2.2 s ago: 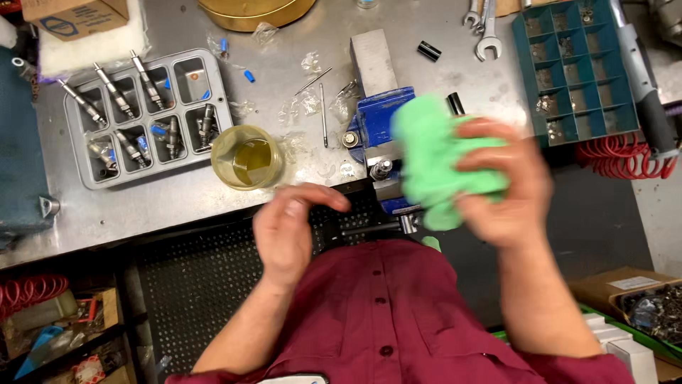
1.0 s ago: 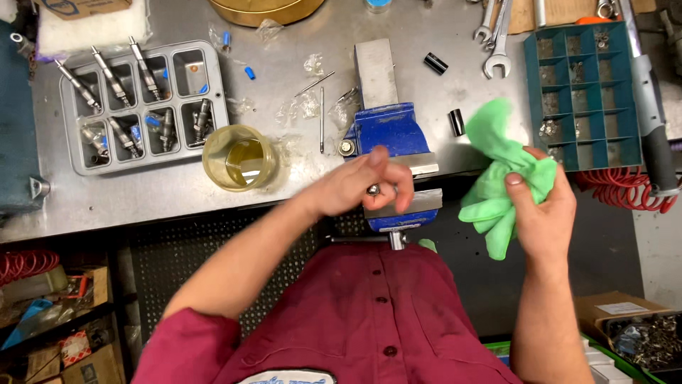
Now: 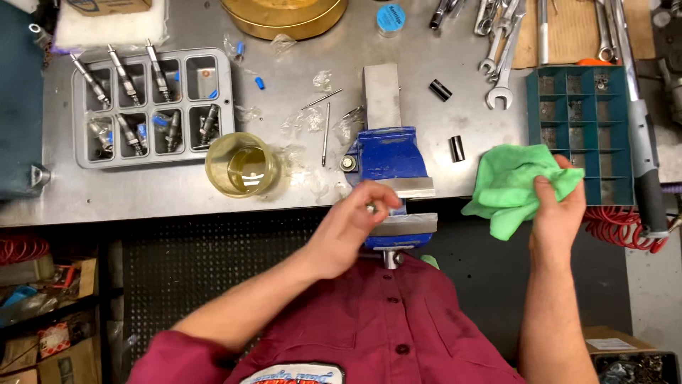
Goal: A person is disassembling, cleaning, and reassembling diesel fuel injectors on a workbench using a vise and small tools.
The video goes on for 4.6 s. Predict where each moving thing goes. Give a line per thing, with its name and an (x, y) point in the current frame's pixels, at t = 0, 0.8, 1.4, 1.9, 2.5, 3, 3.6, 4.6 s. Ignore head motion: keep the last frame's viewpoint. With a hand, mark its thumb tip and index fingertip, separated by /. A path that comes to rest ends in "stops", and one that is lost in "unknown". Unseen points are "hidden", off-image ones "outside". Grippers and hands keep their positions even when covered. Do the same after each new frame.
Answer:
green cloth: (516, 186) (510, 195) (510, 186) (493, 144) stops
fuel injector: (371, 209) hidden hidden (362, 209) (373, 210) (368, 206) (370, 210) (357, 181)
steel vise handle: (354, 257) (354, 257) (354, 257) (354, 257) (370, 253) (374, 251) (443, 272) (366, 261)
left hand: (375, 206)/(397, 206) (376, 197)/(389, 233) (371, 190)/(381, 222) (301, 208)/(319, 203) (361, 236)/(370, 249) (363, 234)/(370, 239) (506, 286)/(526, 290) (327, 266)/(331, 256)
right hand: (540, 178)/(556, 159) (531, 192)/(545, 171) (539, 179)/(555, 157) (421, 201)/(415, 164) (339, 200)/(358, 222) (334, 197)/(352, 219) (334, 205)/(355, 224) (324, 196)/(329, 185)

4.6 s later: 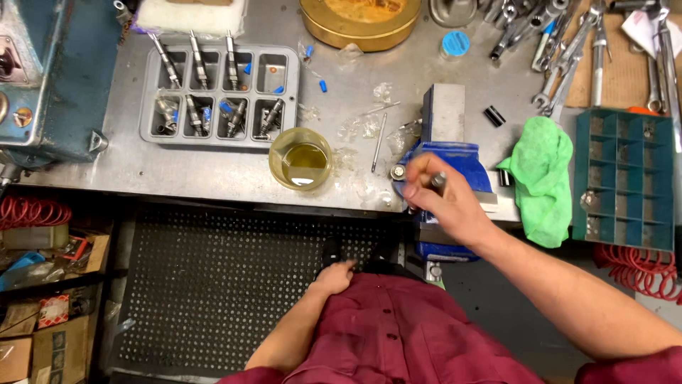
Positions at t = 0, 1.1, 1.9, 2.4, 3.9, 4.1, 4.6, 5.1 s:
fuel injector: (438, 181) (282, 75) stops
steel vise handle: (394, 272) hidden hidden (417, 261) stops
silver hobby knife: (379, 142) (379, 142) (379, 142) (379, 142) (379, 142) (379, 142) (394, 110) (360, 160)
small clear plastic bag: (166, 110) (156, 111) (116, 72) (227, 101) (336, 161) (333, 163) (339, 166) (331, 164)
steel injector nozzle: hidden hidden (124, 79) hidden (324, 167) (323, 169) stops
small blue plastic cap: (175, 116) (175, 116) (145, 105) hidden hidden hidden hidden (311, 169)
left hand: (353, 271)/(357, 262) (151, 111)/(146, 101) (90, 61)/(93, 62) (227, 95)/(231, 93) (311, 171)/(319, 167) (308, 174)/(320, 168) (319, 168)/(324, 169) (314, 162)/(323, 154)
right hand: (405, 191)/(408, 182) (276, 59)/(285, 46) (118, 89)/(123, 83) (274, 115)/(280, 97) (379, 113)/(384, 121) (385, 112)/(393, 121) (387, 119)/(396, 124) (342, 157)/(353, 154)

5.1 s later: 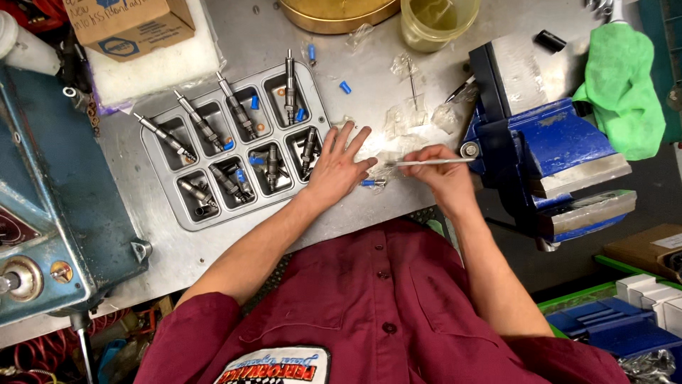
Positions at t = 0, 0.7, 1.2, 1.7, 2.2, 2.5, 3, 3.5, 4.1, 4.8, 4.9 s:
silver hobby knife: (430, 162) (439, 177) (451, 171) (446, 164) (418, 150) (425, 157) (442, 160) (427, 162) (420, 169) (435, 164) (414, 178)
steel injector nozzle: (379, 182) (379, 182) (428, 182) (405, 169) (403, 174) (395, 180) stops
small blue plastic cap: (368, 182) (368, 182) (419, 182) (397, 177) (396, 181) (384, 184) stops
left hand: (366, 175)/(372, 162) (362, 175)/(372, 161) (363, 175)/(372, 160) (380, 162)/(385, 158) (383, 152)/(388, 136) (383, 172)/(387, 157) (382, 178)/(384, 151) stops
right hand: (409, 166)/(420, 159) (416, 175)/(418, 173) (435, 171)/(435, 168) (429, 163)/(429, 163) (402, 157)/(403, 154) (401, 160)/(398, 158) (424, 156)/(417, 155) (404, 163)/(401, 163) (399, 169)/(396, 167) (416, 164)/(413, 164) (392, 175)/(388, 173)

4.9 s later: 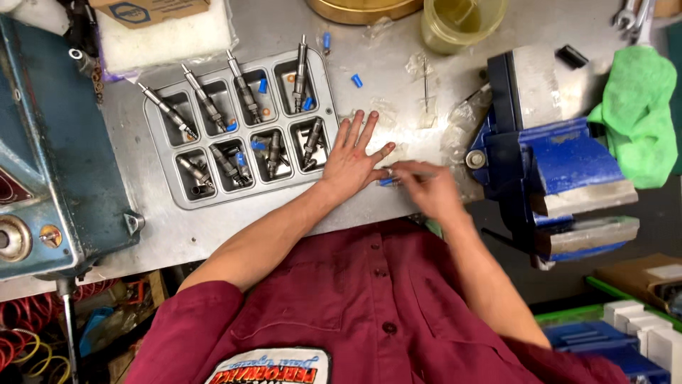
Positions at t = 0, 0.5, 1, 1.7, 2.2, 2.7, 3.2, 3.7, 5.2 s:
silver hobby knife: (416, 174) (438, 117) stops
small clear plastic bag: (396, 157) (393, 132) (389, 105) stops
steel injector nozzle: (396, 181) (396, 181) (399, 173) (401, 161) (390, 161) (406, 153) (409, 134) hidden (289, 153)
small blue plastic cap: (386, 182) (386, 172) (387, 162) (392, 142) (390, 144) (398, 136) (411, 138) (388, 152) (194, 156)
left hand: (388, 174)/(393, 146) (397, 164)/(398, 147) (382, 119)/(380, 115) (388, 150)/(382, 153) (382, 147)/(378, 153) (391, 139)/(385, 142) (403, 134)/(393, 140) (388, 165)/(390, 149) (171, 169)/(179, 148)
right hand: (394, 170)/(390, 168) (412, 171)/(428, 159) (401, 182)/(405, 180) (413, 161)/(410, 146) (382, 159)/(380, 159) (396, 156)/(391, 158) (416, 148)/(410, 137) (398, 152)/(388, 158) (325, 155)/(332, 148)

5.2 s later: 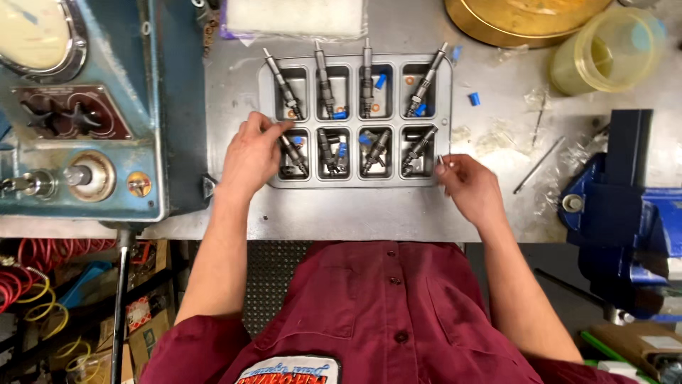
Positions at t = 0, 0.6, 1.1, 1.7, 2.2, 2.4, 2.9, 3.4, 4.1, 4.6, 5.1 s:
translucent plastic cup of oil: (605, 53) (605, 53) (605, 53) (604, 53) (547, 114) (500, 176) (506, 182) stops
steel injector nozzle: (441, 164) (521, 156) (562, 156) (607, 185) (587, 193) (576, 199) hidden hidden hidden (585, 183) (591, 185)
thin steel nozzle needle: hidden hidden hidden (620, 51) (568, 114) (519, 172) (516, 172) (485, 181) (529, 188) hidden hidden
left hand: (276, 146)/(291, 127) (449, 165)/(455, 155) (555, 158)/(552, 161) (604, 53)/(608, 54) (555, 116)/(548, 117) (507, 177)/(503, 175) (499, 176)/(500, 172) (473, 185)/(473, 182) (517, 188)/(508, 191) (492, 185)/(483, 189) (499, 188)/(494, 194)
right hand: (439, 170)/(443, 164) (517, 162)/(516, 148) (543, 163)/(550, 150) (605, 188)/(602, 181) (581, 197)/(588, 187) (572, 206)/(578, 193) (496, 186)/(494, 188) (487, 182)/(490, 179) (533, 190)/(535, 194) (593, 198)/(587, 196) (596, 201)/(589, 199)

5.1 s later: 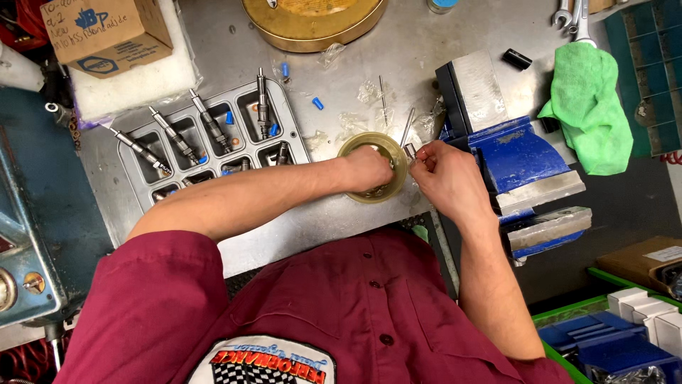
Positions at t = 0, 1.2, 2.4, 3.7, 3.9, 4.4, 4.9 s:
steel injector nozzle: (411, 151) (407, 155) (371, 149) (359, 157) (359, 157) (367, 155) (367, 160)
thin steel nozzle needle: hidden hidden (354, 147) (348, 158) (348, 158) (353, 157) (353, 162)
left hand: (373, 174)/(372, 181) (378, 154)/(379, 154) (352, 143)/(353, 142) (348, 154)/(349, 156) (346, 154)/(347, 156) (351, 154)/(353, 155) (352, 157)/(356, 158)
right hand: (417, 165)/(419, 164) (414, 168)/(415, 164) (374, 158)/(380, 147) (369, 153)/(373, 159) (367, 157)/(373, 159) (374, 157)/(376, 148) (370, 162)/(373, 154)

